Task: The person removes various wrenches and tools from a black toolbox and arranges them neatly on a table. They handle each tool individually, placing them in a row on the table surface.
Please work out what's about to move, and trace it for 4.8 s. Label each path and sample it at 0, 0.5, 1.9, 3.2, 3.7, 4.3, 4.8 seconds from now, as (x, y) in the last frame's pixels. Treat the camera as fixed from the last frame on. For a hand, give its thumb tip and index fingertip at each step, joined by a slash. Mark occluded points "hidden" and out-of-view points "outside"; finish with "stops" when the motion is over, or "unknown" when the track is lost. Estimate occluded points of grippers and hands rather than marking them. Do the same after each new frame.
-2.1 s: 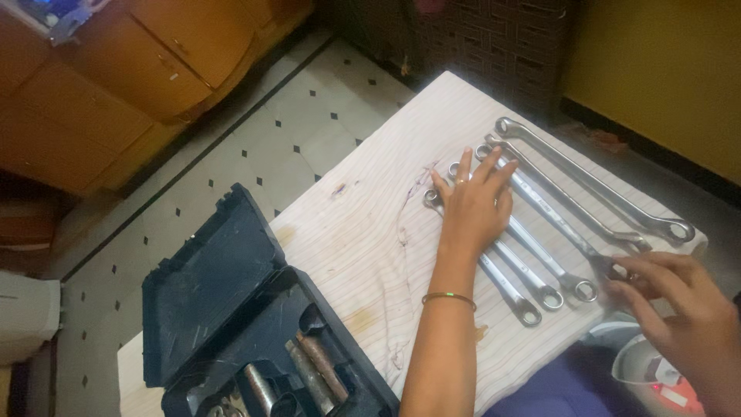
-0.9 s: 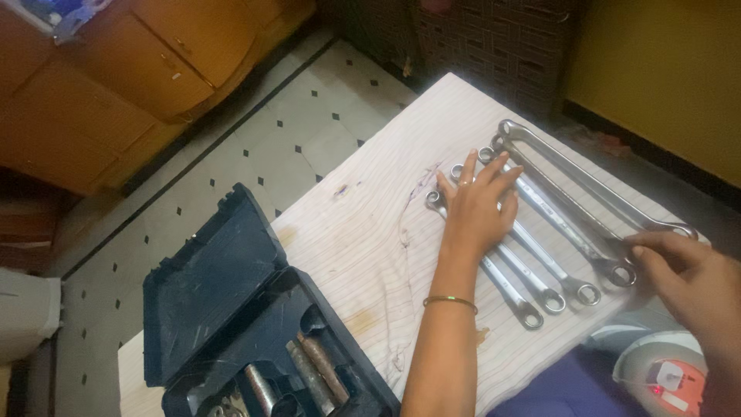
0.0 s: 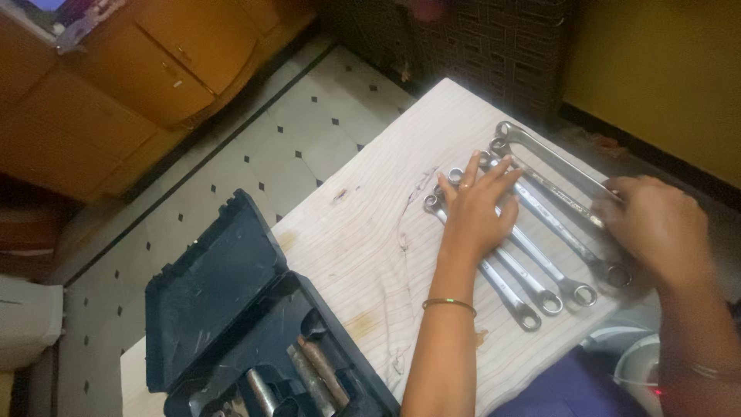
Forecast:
longest silver ring wrench: (593, 184) (614, 172) (585, 187) (592, 185) stops
left hand: (513, 201)/(524, 173) (512, 199)/(521, 171) (512, 198)/(519, 172) (508, 188)/(491, 155) (506, 189)/(488, 157) (459, 188)/(468, 171) (439, 188)/(442, 171)
right hand: (601, 205)/(614, 193) (623, 198)/(613, 168) (678, 237)/(686, 220) (567, 247)/(601, 209) (562, 254)/(582, 218) (522, 244)/(524, 227) (525, 247)/(528, 234)

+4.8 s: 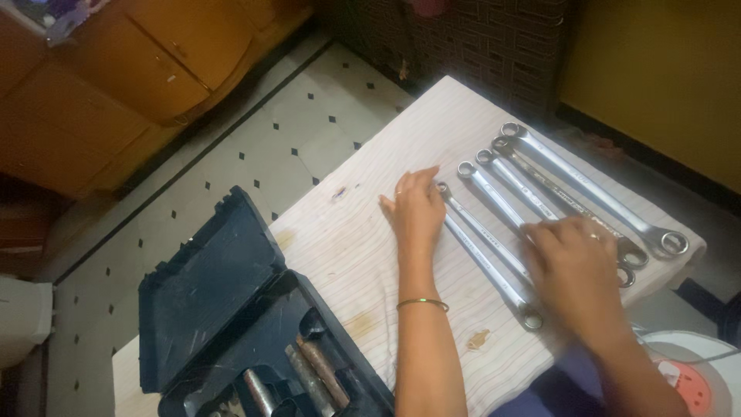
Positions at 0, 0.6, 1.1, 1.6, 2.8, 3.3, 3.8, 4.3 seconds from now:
left hand: (436, 188)/(439, 171) (452, 191)/(451, 175) (432, 198)/(426, 191) (446, 200)/(438, 188) stops
right hand: (522, 247)/(525, 235) (514, 265)/(520, 258) (498, 293)/(501, 280) (526, 283)/(534, 268) (584, 325)/(578, 293) (594, 313)/(602, 292) stops

